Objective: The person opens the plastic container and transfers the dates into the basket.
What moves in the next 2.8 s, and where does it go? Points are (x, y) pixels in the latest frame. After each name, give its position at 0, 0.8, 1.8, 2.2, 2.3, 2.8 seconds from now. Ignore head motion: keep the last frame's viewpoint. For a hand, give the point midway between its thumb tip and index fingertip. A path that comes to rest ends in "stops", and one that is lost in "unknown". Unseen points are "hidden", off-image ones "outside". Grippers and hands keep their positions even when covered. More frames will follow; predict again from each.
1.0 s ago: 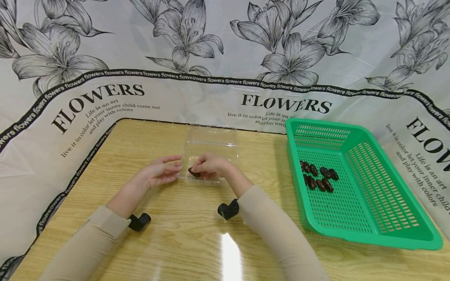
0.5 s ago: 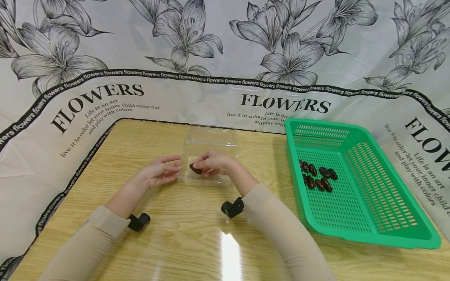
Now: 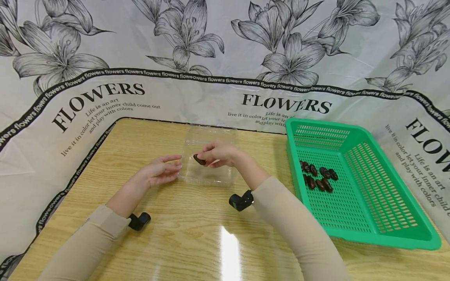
dark brown date: (199, 159) (222, 144) (265, 141) (288, 151) (294, 153) hidden
right hand: (205, 157) (228, 141) (271, 137) (295, 147) (300, 149) unknown

